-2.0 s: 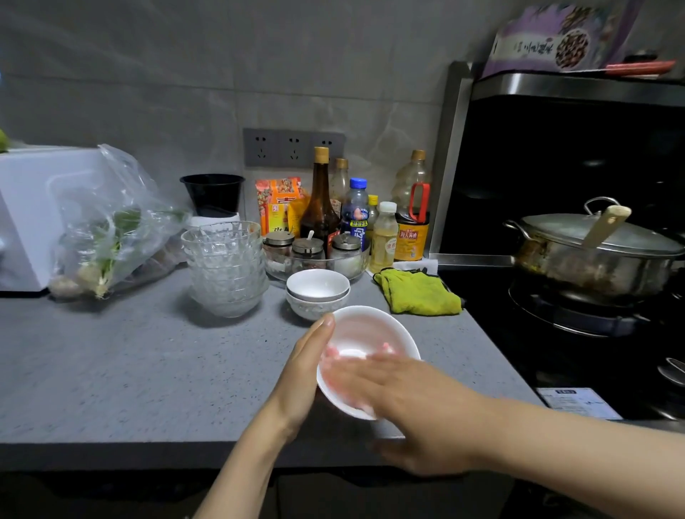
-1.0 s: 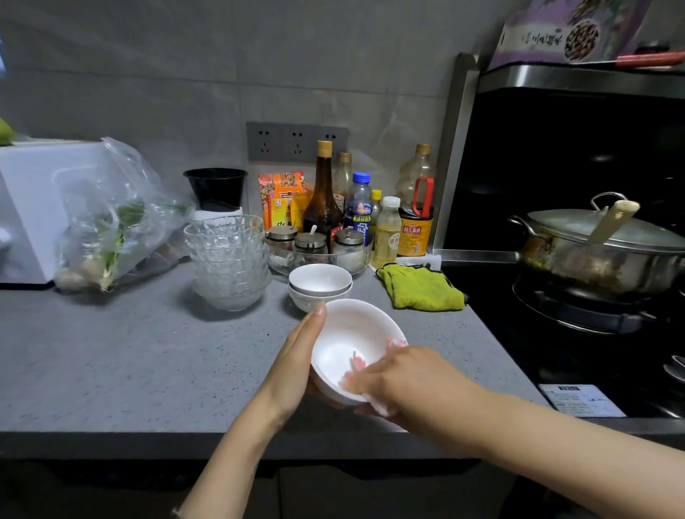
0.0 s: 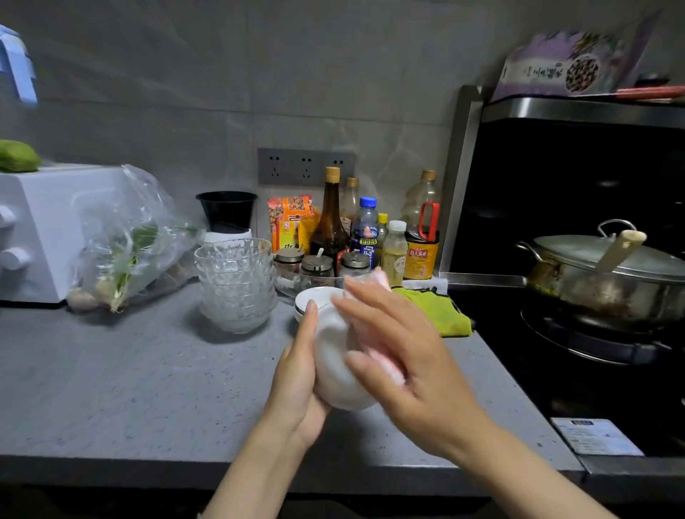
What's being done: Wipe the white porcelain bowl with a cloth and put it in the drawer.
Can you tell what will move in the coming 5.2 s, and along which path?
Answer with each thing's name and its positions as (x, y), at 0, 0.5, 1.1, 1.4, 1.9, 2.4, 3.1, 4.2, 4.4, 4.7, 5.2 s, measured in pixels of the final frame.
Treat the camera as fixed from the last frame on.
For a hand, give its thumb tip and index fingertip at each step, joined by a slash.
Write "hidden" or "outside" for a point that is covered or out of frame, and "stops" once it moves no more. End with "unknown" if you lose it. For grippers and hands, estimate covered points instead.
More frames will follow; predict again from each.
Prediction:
white porcelain bowl: (340, 362) (332, 359) (322, 357) (317, 355) (340, 363) (309, 364) (651, 491) outside outside outside outside
pink and white striped cloth: (383, 326) (386, 309) (342, 327) (344, 330) (362, 331) (414, 418) (426, 419) stops
left hand: (316, 299)/(351, 305) (316, 314)/(346, 306) (307, 304)/(341, 307) (299, 295)/(331, 307) (328, 300)/(354, 309) (286, 323)/(308, 330) (653, 451)/(624, 474) outside outside outside outside
right hand: (344, 345)/(330, 297) (321, 348)/(305, 297) (333, 352)/(325, 312) (339, 358)/(330, 309) (344, 316)/(335, 291) (388, 400)/(397, 401) outside/(611, 423) outside outside outside outside

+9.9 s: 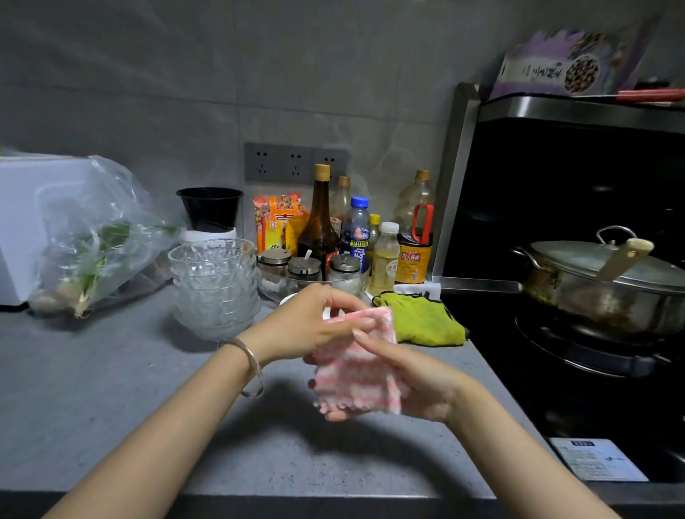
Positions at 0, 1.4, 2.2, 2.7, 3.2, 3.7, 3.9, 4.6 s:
white porcelain bowl: (291, 301) (331, 295) (337, 331) (342, 361) (345, 359) (350, 376) (342, 369) (325, 362)
pink and white striped cloth: (356, 366) (410, 308) (330, 321) (356, 343) (380, 331) (382, 345) (372, 334) (345, 347)
left hand: (377, 316)/(384, 324) (313, 264)/(330, 266) (308, 295)/(330, 316) (309, 296)/(337, 351) (292, 290)/(337, 342) (333, 291)/(327, 348) (297, 282)/(326, 348) (280, 282)/(321, 347)
right hand: (346, 333)/(317, 352) (427, 283)/(395, 275) (334, 332)/(328, 291) (361, 309)/(332, 283) (375, 293)/(344, 295) (376, 286)/(367, 360) (378, 298)/(336, 308) (345, 309)/(321, 276)

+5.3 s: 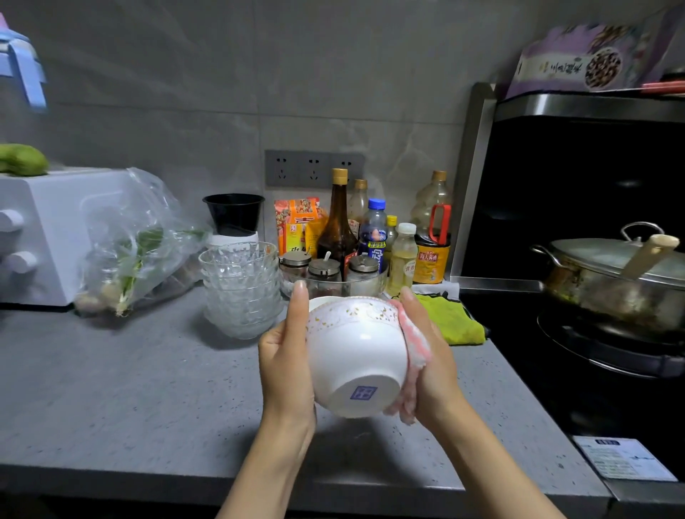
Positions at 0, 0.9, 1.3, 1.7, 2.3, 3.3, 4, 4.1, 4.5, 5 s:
white porcelain bowl: (356, 356) hidden hidden hidden (362, 362) (330, 354) (372, 385) (366, 388) (361, 385) (355, 382)
pink and white striped cloth: (413, 355) (338, 329) (352, 341) (351, 348) (403, 333) (351, 349) (389, 346) (385, 350) (342, 358) (410, 361)
left hand: (307, 290)/(344, 328) (320, 290)/(349, 325) (336, 287)/(352, 333) (336, 291)/(355, 342) (314, 293)/(349, 327) (299, 297)/(343, 349) (363, 311)/(351, 362) (358, 309)/(344, 364) (300, 309)/(349, 357) (305, 312)/(337, 351)
right hand: (402, 295)/(366, 318) (340, 338)/(326, 293) (347, 331)/(331, 284) (355, 317)/(338, 279) (394, 275)/(391, 346) (340, 324)/(326, 285) (371, 299)/(383, 363) (377, 303)/(374, 356) (352, 330)/(325, 298) (410, 299)/(390, 353)

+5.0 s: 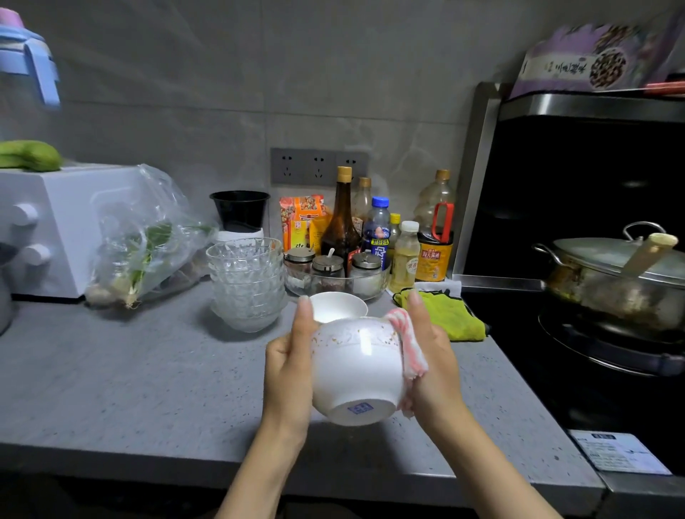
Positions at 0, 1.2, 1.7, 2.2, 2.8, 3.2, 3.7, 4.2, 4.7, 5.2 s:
white porcelain bowl: (356, 370) (345, 325) (347, 343) (358, 371) (362, 372) (364, 355) (375, 346) (356, 362) (357, 365) (353, 370)
pink and white striped cloth: (410, 351) (350, 370) (375, 367) (389, 376) (386, 394) (356, 413) (362, 404) (374, 414) (380, 401) (375, 407)
left hand: (309, 302)/(339, 341) (303, 320)/(314, 290) (316, 327)/(333, 297) (343, 340)/(365, 312) (353, 345)/(370, 324) (335, 334)/(340, 317) (358, 355)/(357, 316) (344, 349)/(344, 316) (345, 339)/(351, 318) (331, 348)/(346, 335)
right hand: (411, 293)/(391, 344) (318, 441)/(288, 353) (367, 413)/(347, 379) (385, 407)/(369, 388) (377, 401)/(370, 392) (344, 443)/(332, 416) (355, 404)/(358, 410) (361, 422)/(352, 409) (373, 403)/(366, 386) (370, 414)/(358, 402)

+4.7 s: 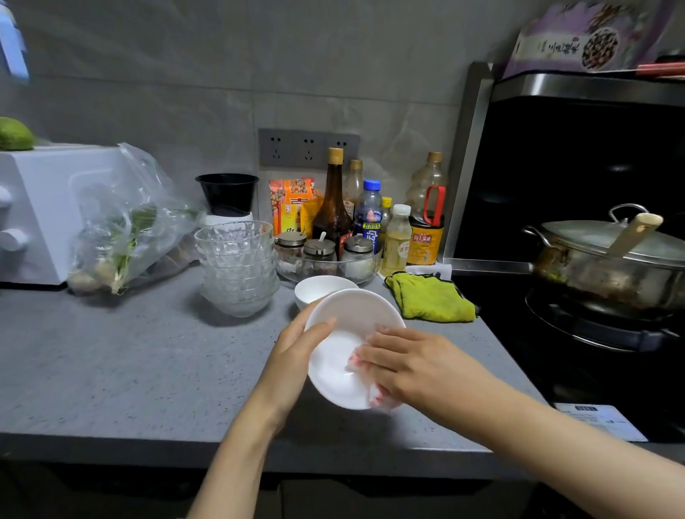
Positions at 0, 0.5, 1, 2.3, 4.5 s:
white porcelain bowl: (352, 346) (349, 350) (347, 354) (351, 349) (342, 316)
pink and white striped cloth: (375, 380) (370, 386) (380, 360) (354, 360) (375, 300)
left hand: (340, 320)/(346, 300) (326, 329)/(341, 316) (329, 313)/(344, 302) (317, 314)/(342, 310) (295, 275)/(337, 283)
right hand: (368, 381)/(361, 366) (366, 393)/(353, 382) (379, 372)/(363, 360) (331, 452)/(347, 395) (375, 312)/(360, 261)

